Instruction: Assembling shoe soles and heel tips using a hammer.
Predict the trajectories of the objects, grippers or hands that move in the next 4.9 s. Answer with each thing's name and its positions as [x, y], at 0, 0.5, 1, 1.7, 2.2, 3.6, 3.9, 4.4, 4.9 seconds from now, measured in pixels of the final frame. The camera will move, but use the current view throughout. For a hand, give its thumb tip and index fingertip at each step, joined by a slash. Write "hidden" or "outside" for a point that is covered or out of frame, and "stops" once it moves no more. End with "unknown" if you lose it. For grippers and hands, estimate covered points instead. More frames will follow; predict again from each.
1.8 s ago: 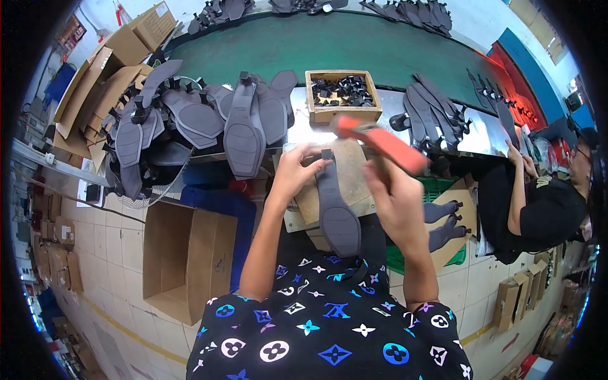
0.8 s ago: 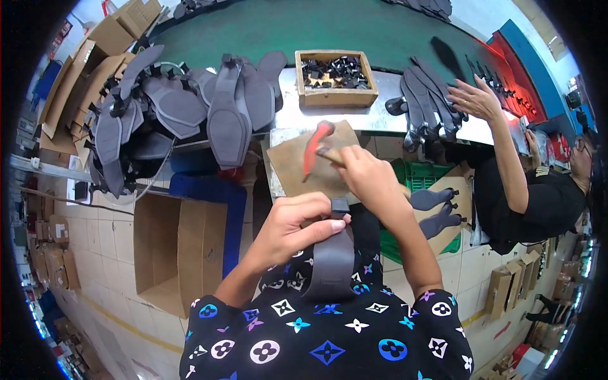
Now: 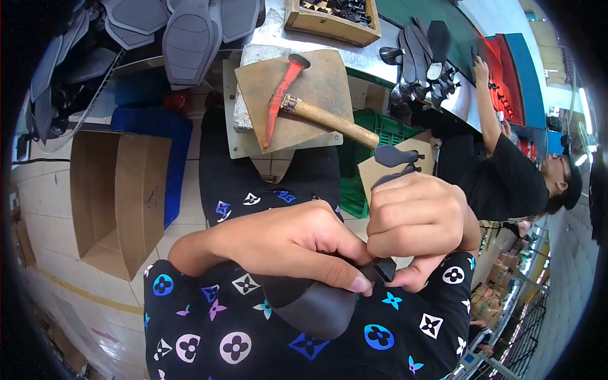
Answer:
red-headed hammer with wooden handle: [302, 108] [302, 108] [302, 108] [302, 108] [302, 108] [302, 108] [302, 108] [360, 147] [406, 196]
dark gray heeled shoe sole: [318, 299] [295, 307] [390, 255] [441, 313] [437, 347] outside stops
dark gray heeled shoe sole: hidden hidden hidden hidden hidden [474, 35] [323, 147] [295, 111] [286, 121]
left hand: [360, 288]/[366, 282] [344, 300]/[348, 291] [360, 252]/[367, 233] [360, 246]/[361, 242] [377, 285]/[380, 275] [222, 6]/outside [329, 82]/[339, 70] [293, 86]/[286, 54] [306, 2]/[303, 1]
right hand: [384, 275]/[371, 246] [382, 297]/[369, 253] [389, 270]/[342, 220] [366, 242]/[350, 231] [410, 268]/[360, 260] [465, 51]/[473, 45] [340, 95]/[346, 77] [345, 164]/[349, 165] [382, 190]/[378, 200]

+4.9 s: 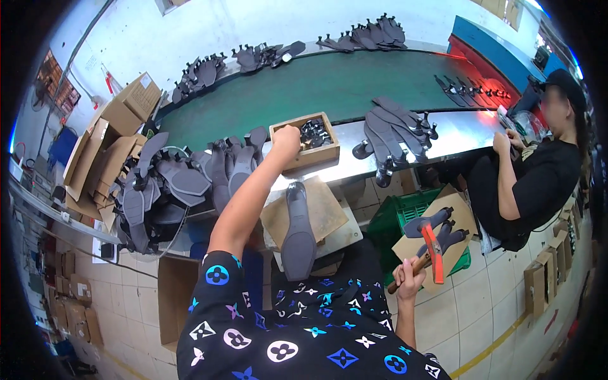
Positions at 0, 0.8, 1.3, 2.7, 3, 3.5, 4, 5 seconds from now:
red-headed hammer with wooden handle: [427, 255] [404, 249] [407, 244] [370, 195] [358, 187] [329, 167] [301, 189] [350, 208]
dark gray heeled shoe sole: [298, 236] [298, 236] [298, 236] [298, 236] [298, 236] [313, 239] [317, 247] [315, 246]
small black heel tip: hidden hidden hidden [316, 223] [315, 214] [304, 192] [303, 195] [303, 199]
left hand: [292, 142]/[292, 141] [303, 136]/[302, 130] [304, 144]/[304, 138] [306, 228]/[303, 223] [305, 217]/[303, 213] [308, 199]/[302, 191] [305, 203]/[300, 193] [305, 209]/[294, 186]
right hand: [405, 260]/[405, 270] [382, 246]/[383, 257] [384, 244]/[385, 255] [322, 238]/[321, 224] [320, 218]/[323, 216] [314, 194]/[315, 189] [310, 199]/[307, 190] [346, 234]/[341, 215]

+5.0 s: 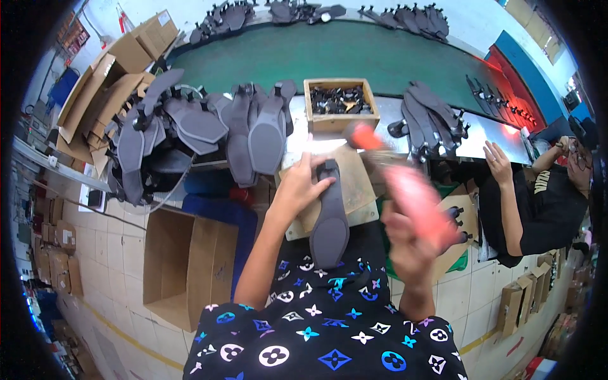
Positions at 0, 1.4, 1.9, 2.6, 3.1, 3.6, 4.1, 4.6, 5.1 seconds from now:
red-headed hammer with wooden handle: [404, 190] [336, 191] stops
dark gray heeled shoe sole: [331, 218] [326, 306] [317, 322] [330, 307] [325, 329] [320, 306] [187, 109] [219, 106] [219, 106]
dark gray heeled shoe sole: hidden hidden hidden hidden hidden hidden hidden [426, 95] [303, 204]
small black heel tip: [330, 165] [355, 266] [368, 300] [348, 258] [365, 294] hidden hidden hidden hidden
left hand: [331, 177]/[323, 149] [348, 281]/[358, 285] [350, 315]/[360, 314] [343, 280]/[350, 282] [354, 305]/[360, 305] [323, 272]/[321, 263] [186, 122]/[172, 122] [275, 134]/[257, 109] [300, 168]/[289, 147]
right hand: [398, 218]/[392, 195] [363, 280]/[348, 254] [367, 314]/[362, 286] [361, 277]/[342, 249] [369, 304]/[358, 284] [358, 277]/[333, 241] [423, 154]/[421, 151] [431, 96]/[434, 90] [358, 214]/[372, 185]

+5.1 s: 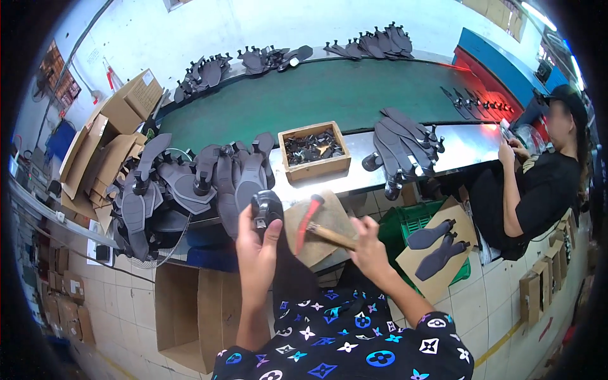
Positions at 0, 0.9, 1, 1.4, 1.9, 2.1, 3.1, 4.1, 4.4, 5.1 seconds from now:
red-headed hammer with wooden handle: [321, 231] [390, 253] [395, 241] [377, 178] [379, 197] [359, 199] [298, 202] [427, 211] [350, 209] [320, 232]
dark gray heeled shoe sole: [280, 252] [317, 260] [317, 260] [317, 260] [317, 260] [317, 260] [318, 258] [317, 254] [319, 261] [325, 324]
small black heel tip: hidden hidden [308, 144] [337, 201] [336, 225] [328, 228] hidden [306, 208] [308, 214] [336, 289]
left hand: [278, 220]/[267, 202] [302, 148]/[303, 143] [305, 148]/[305, 141] [331, 211]/[332, 211] [328, 230]/[323, 210] [324, 234]/[325, 221] [307, 211]/[301, 205] [310, 219]/[293, 186] [309, 218]/[305, 204] [338, 301]/[355, 309]
right hand: [346, 249]/[354, 220] [377, 262]/[375, 262] [379, 252]/[375, 248] [355, 207]/[344, 201] [342, 229]/[339, 219] [334, 233]/[333, 224] [311, 210]/[311, 200] [368, 249]/[365, 240] [345, 230]/[344, 223] [346, 280]/[322, 290]

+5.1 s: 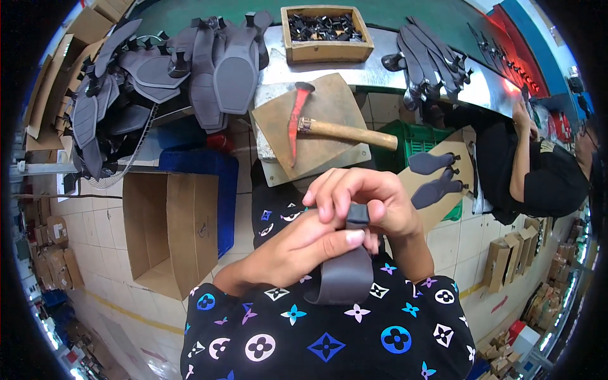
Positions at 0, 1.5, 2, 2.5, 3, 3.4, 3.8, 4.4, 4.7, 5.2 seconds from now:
red-headed hammer with wooden handle: [323, 128] [323, 128] [350, 141] [368, 150] [394, 173] [466, 103] [419, 76] [316, 64] [303, 87] [346, 92]
dark gray heeled shoe sole: hidden [436, 65] [293, 79] [297, 138] [290, 139] [290, 139] [296, 145] [318, 159] stops
small black heel tip: hidden hidden hidden hidden hidden [378, 93] [363, 107] [311, 91] stops
left hand: [357, 233]/[372, 244] [346, 181]/[354, 156] [326, 105]/[282, 53] [281, 118]/[265, 95] [321, 39]/[315, 35] [364, 101]/[374, 97] [334, 102]/[327, 81] [311, 106]/[307, 93] [314, 105]/[309, 90] [318, 104]/[318, 93]
right hand: [384, 207]/[335, 213] [444, 77]/[453, 80] [370, 73]/[330, 71] [371, 169]/[382, 175] [386, 176]/[385, 178] [428, 121]/[416, 106] [372, 111]/[364, 102] [316, 92]/[315, 86] [321, 99]/[320, 88] [362, 134]/[361, 110]

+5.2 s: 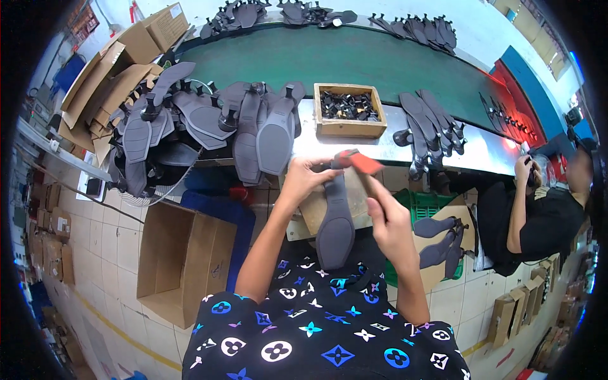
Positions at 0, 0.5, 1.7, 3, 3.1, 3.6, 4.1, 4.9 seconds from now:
red-headed hammer with wooden handle: [361, 166] [372, 169] [338, 195] [338, 195] [338, 195] [338, 195] [338, 195] [350, 209]
dark gray heeled shoe sole: [335, 223] [334, 221] [346, 308] [351, 311] [351, 311] [357, 244] [245, 109] [260, 108]
dark gray heeled shoe sole: hidden hidden hidden hidden hidden [436, 122] [428, 117] [323, 201]
small black heel tip: [333, 166] [333, 168] [361, 256] [364, 262] [364, 263] hidden hidden hidden
left hand: [337, 173]/[338, 164] [333, 186]/[318, 141] [359, 271]/[374, 279] [364, 275]/[374, 292] [364, 277]/[374, 295] [349, 243]/[353, 222] [261, 133]/[251, 114] [305, 175]/[286, 152]
right hand: [371, 200]/[372, 181] [376, 204]/[384, 177] [379, 252]/[338, 253] [373, 275]/[343, 251] [374, 277]/[344, 253] [396, 194]/[394, 173] [430, 130]/[438, 129] [365, 232]/[374, 224]

